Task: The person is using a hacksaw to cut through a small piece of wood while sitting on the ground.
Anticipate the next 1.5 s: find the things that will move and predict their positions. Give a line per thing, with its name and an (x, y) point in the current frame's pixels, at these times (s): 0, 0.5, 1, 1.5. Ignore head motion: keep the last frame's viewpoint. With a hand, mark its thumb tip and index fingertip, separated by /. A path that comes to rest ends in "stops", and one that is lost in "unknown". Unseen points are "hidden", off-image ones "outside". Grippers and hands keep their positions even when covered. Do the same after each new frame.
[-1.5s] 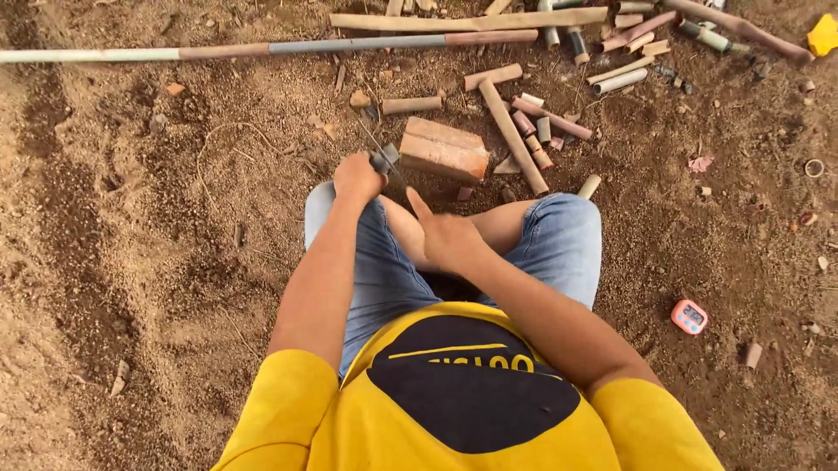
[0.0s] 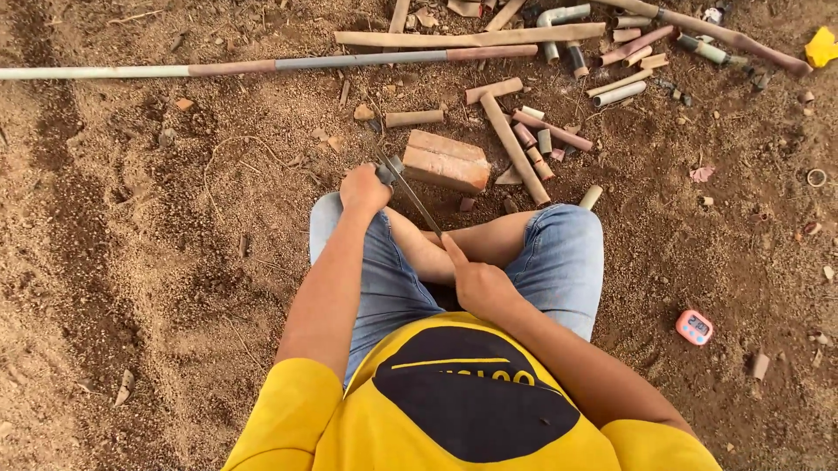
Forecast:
hand saw with black handle: (419, 208) (452, 162) (456, 164) (409, 130)
gray PVC tee pipe fitting: (386, 171) (372, 169) (379, 177) (394, 189)
left hand: (384, 191)/(378, 179) (380, 179)/(361, 163) (379, 186)/(373, 171) (393, 195)/(387, 166)
right hand: (466, 273)/(441, 240) (473, 249)/(482, 206) (469, 228)/(466, 228) (410, 196)/(417, 187)

